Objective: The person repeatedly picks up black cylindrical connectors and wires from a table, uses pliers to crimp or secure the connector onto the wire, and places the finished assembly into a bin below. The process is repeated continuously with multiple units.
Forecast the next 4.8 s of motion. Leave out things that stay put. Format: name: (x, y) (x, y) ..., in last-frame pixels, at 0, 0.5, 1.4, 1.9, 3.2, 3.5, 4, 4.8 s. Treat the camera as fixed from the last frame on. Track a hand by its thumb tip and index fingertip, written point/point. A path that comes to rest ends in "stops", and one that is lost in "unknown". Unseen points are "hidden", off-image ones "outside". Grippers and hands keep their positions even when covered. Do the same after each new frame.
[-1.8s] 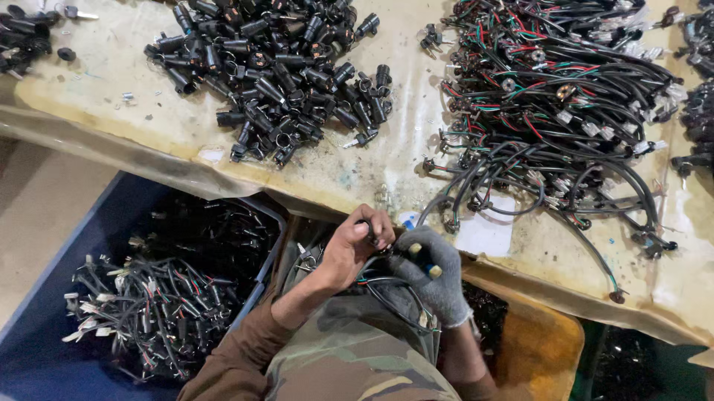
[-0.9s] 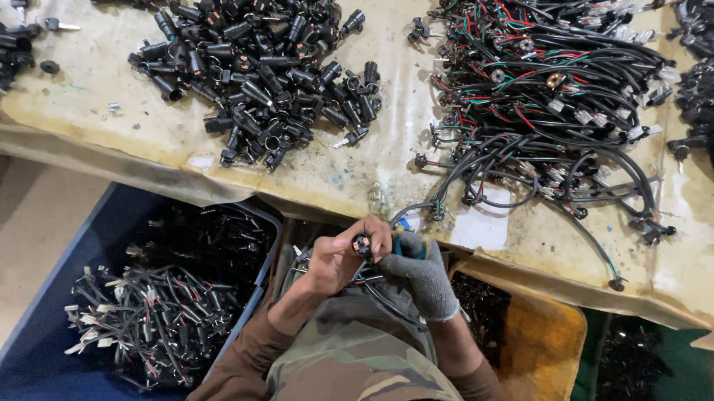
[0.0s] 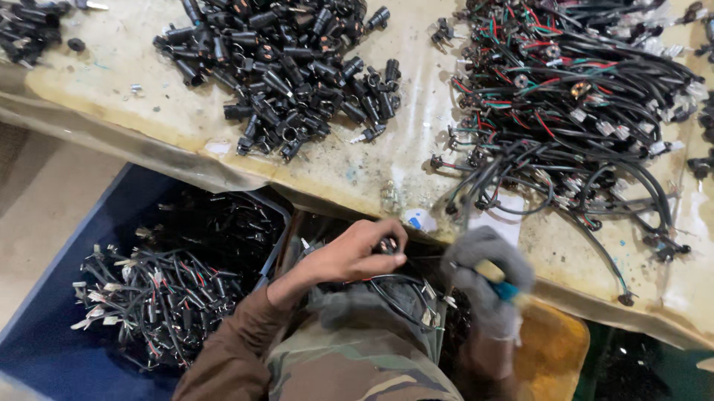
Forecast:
blue-handled pliers: (493, 281) (434, 249) (504, 281) (513, 294) (413, 185) (431, 173) (421, 197) (451, 204)
black cylindrical connector: (387, 245) (396, 273) (396, 266) (405, 283) hidden hidden hidden hidden
black cable with plug: (457, 198) (416, 199) (413, 215) (430, 226) hidden hidden hidden hidden
black cylindrical connector: (392, 70) (392, 70) (392, 70) (392, 70) (392, 70) (390, 99) (389, 142) (382, 235)
left hand: (401, 262)/(399, 246) (402, 297)/(381, 270) (408, 273)/(407, 257) (418, 302)/(416, 275) (374, 216)/(369, 210) (417, 68)/(402, 44) (390, 155)/(384, 126) (403, 253)/(406, 221)
right hand: (447, 269)/(455, 259) (411, 280)/(412, 257) (507, 287)/(486, 260) (519, 308)/(483, 297) (404, 196)/(419, 179) (420, 169)/(422, 168) (426, 210)/(417, 180) (428, 206)/(439, 193)

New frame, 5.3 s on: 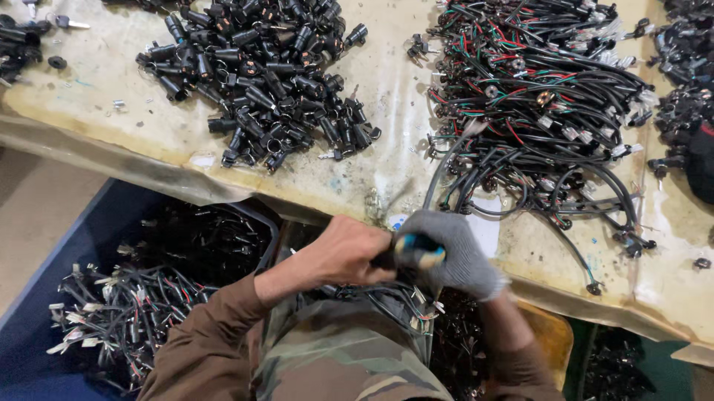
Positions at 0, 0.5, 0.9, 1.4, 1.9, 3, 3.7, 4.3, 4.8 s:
blue-handled pliers: (414, 248) (478, 273) (508, 264) (469, 203) (443, 221) (413, 199) (409, 206) (418, 245) (425, 259)
black cylindrical connector: (385, 258) (394, 277) (402, 279) (366, 229) (337, 266) hidden hidden hidden hidden
black cable with plug: (437, 178) (428, 212) (432, 211) (407, 195) (379, 259) hidden hidden hidden hidden
black cylindrical connector: hidden hidden hidden hidden hidden (350, 186) (360, 243) (381, 266) (380, 276)
left hand: (391, 273)/(376, 252) (403, 287)/(398, 270) (410, 298)/(408, 272) (378, 240)/(387, 211) (334, 311)/(345, 273) (359, 199)/(350, 175) (369, 251)/(373, 243) (390, 282)/(380, 263) (388, 293)/(371, 275)
right hand: (400, 258)/(399, 234) (501, 274)/(470, 257) (513, 263)/(478, 277) (452, 196)/(464, 192) (443, 227)/(431, 208) (416, 208)/(418, 190) (406, 215)/(408, 195) (397, 264)/(399, 241) (393, 275)/(400, 258)

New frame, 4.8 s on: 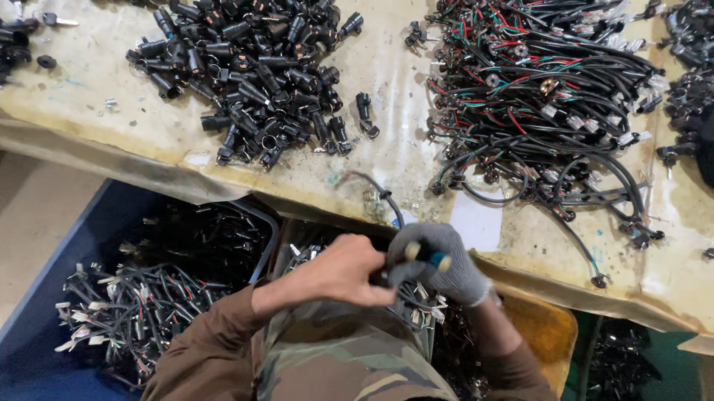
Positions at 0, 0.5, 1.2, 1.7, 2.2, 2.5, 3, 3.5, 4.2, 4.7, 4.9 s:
blue-handled pliers: (426, 256) (442, 267) (414, 201) (452, 258) (433, 252) (477, 255) (471, 264) (479, 236) (409, 190) (406, 206) (406, 208)
black cylindrical connector: (380, 274) (376, 263) (361, 252) (379, 252) (374, 252) (394, 287) (390, 287) (326, 316) hidden hidden hidden
black cable with grommet: (387, 197) (418, 185) (456, 145) (429, 179) (399, 185) (400, 204) (395, 208) (402, 292) hidden hidden hidden
black cylindrical connector: (364, 107) (364, 107) (364, 107) (364, 107) (364, 107) (364, 107) (364, 107) (364, 107) (364, 107) (392, 162) (367, 203)
left hand: (389, 291)/(371, 273) (381, 282)/(374, 263) (385, 263)/(380, 254) (394, 271)/(397, 250) (386, 266)/(378, 249) (407, 300)/(402, 281) (404, 299)/(401, 278) (331, 340)/(348, 331) (377, 166)/(367, 166) (397, 173)/(394, 141) (392, 211)/(371, 185)
right hand: (393, 274)/(400, 256) (395, 271)/(407, 257) (420, 211)/(420, 192) (409, 251)/(419, 235) (395, 251)/(415, 238) (507, 270)/(461, 266) (452, 270)/(434, 275) (443, 229)/(453, 224) (399, 196)/(411, 178) (400, 220)/(403, 194) (401, 220)/(407, 201)

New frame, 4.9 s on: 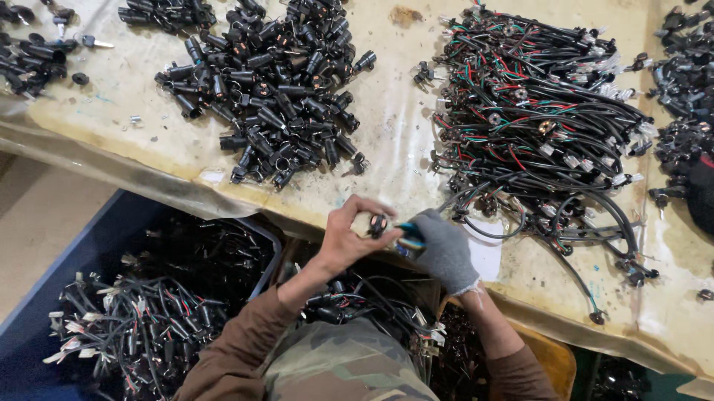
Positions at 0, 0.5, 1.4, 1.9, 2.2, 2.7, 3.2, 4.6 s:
blue-handled pliers: (409, 235) (480, 275) (437, 273) (416, 269) (419, 266) (418, 268) (495, 312) (492, 236)
black cylindrical connector: (377, 225) (365, 267) (398, 273) (393, 273) (395, 272) (390, 271) (405, 291) (316, 242)
black cable with plug: hidden (483, 219) (455, 228) (448, 226) (447, 226) (446, 227) (451, 243) (386, 208)
left hand: (397, 236)/(380, 210) (362, 273)/(374, 274) (403, 289)/(394, 262) (392, 286)/(387, 265) (397, 282)/(386, 267) (395, 283)/(386, 266) (413, 306)/(407, 285) (323, 248)/(331, 225)
right hand: (404, 246)/(411, 228) (445, 259)/(446, 251) (414, 260)/(416, 259) (401, 270)/(408, 260) (404, 268)/(410, 256) (407, 268)/(410, 263) (527, 343)/(483, 303) (474, 217)/(494, 218)

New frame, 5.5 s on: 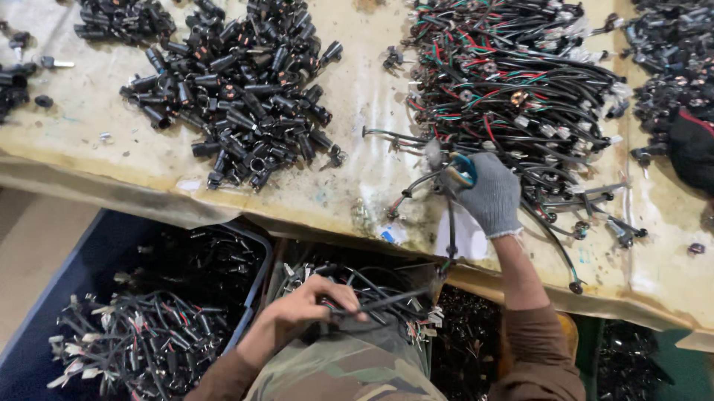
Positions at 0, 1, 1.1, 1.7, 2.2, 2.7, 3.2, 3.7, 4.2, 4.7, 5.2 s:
blue-handled pliers: (463, 172) (406, 298) (418, 297) (515, 209) (416, 201) (412, 210) (437, 253) (417, 290) (503, 306) (520, 340) (506, 351)
black cable with plug: (399, 297) (375, 298) (377, 290) hidden hidden hidden hidden hidden hidden hidden hidden
black cylindrical connector: (321, 140) (321, 140) (321, 140) (323, 141) (344, 177) (358, 247) (362, 247) (379, 282) (387, 291) (400, 339) (400, 341)
black cable with plug: hidden hidden hidden hidden hidden hidden (470, 211) (443, 211) (423, 227) (432, 261) (430, 260)
left hand: (335, 322)/(352, 311) (325, 333)/(349, 332) (326, 335)/(352, 330) (322, 157)/(329, 129) (349, 189)/(346, 169) (385, 261)/(364, 233) (359, 242)/(371, 250) (389, 301)/(399, 276) (399, 296)/(401, 283) (418, 357)/(428, 318) (419, 354)/(419, 330)
right hand: (444, 174)/(464, 165) (402, 305)/(407, 287) (411, 307)/(417, 288) (486, 201)/(489, 208) (409, 205)/(415, 191) (397, 220)/(409, 207) (409, 255)/(412, 246) (410, 292)/(400, 273) (449, 300)/(467, 292) (537, 365)/(494, 355) (482, 357)/(465, 356)

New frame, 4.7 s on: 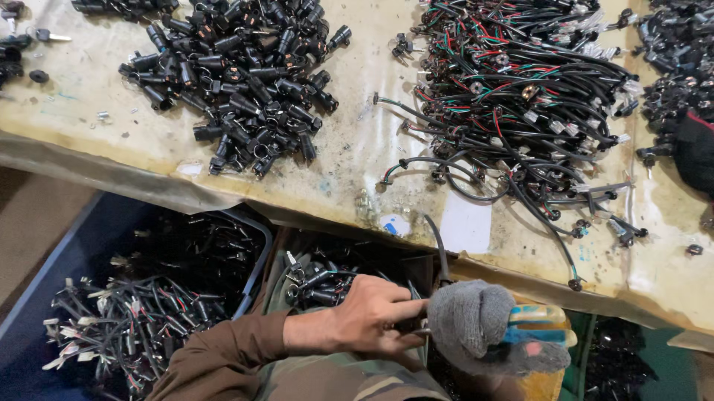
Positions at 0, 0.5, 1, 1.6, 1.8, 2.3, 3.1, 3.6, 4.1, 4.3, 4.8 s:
blue-handled pliers: (527, 326) (514, 336) (390, 156) (402, 204) (402, 207) (502, 239) (405, 243) (415, 252) (405, 254) (480, 276) (480, 255)
black cable with plug: (440, 247) (438, 246) (377, 282) hidden hidden hidden hidden hidden hidden hidden hidden
black cylindrical connector: hidden hidden hidden (320, 127) (313, 124) (376, 226) (365, 252) (375, 258) (374, 262) (386, 280) (398, 288)
black cable with plug: hidden hidden hidden (458, 167) (451, 168) (470, 165) (389, 188) (388, 199) (376, 204) (384, 219) (393, 225)
left hand: (421, 341)/(432, 303) (422, 338)/(423, 315) (339, 299)/(351, 283) (318, 138)/(325, 117) (319, 130)/(324, 114) (381, 238)/(387, 230) (378, 265)/(372, 240) (386, 274)/(377, 247) (382, 272)/(370, 255) (393, 286)/(393, 269) (407, 301)/(402, 281)
right hand: (543, 351)/(499, 340) (491, 341)/(471, 341) (375, 164)/(388, 161) (408, 212)/(411, 198) (408, 218)/(408, 203) (450, 220)/(459, 213) (376, 246)/(386, 239) (392, 247)/(395, 240) (386, 254)/(388, 250) (513, 290)/(476, 268) (531, 249)/(478, 254)

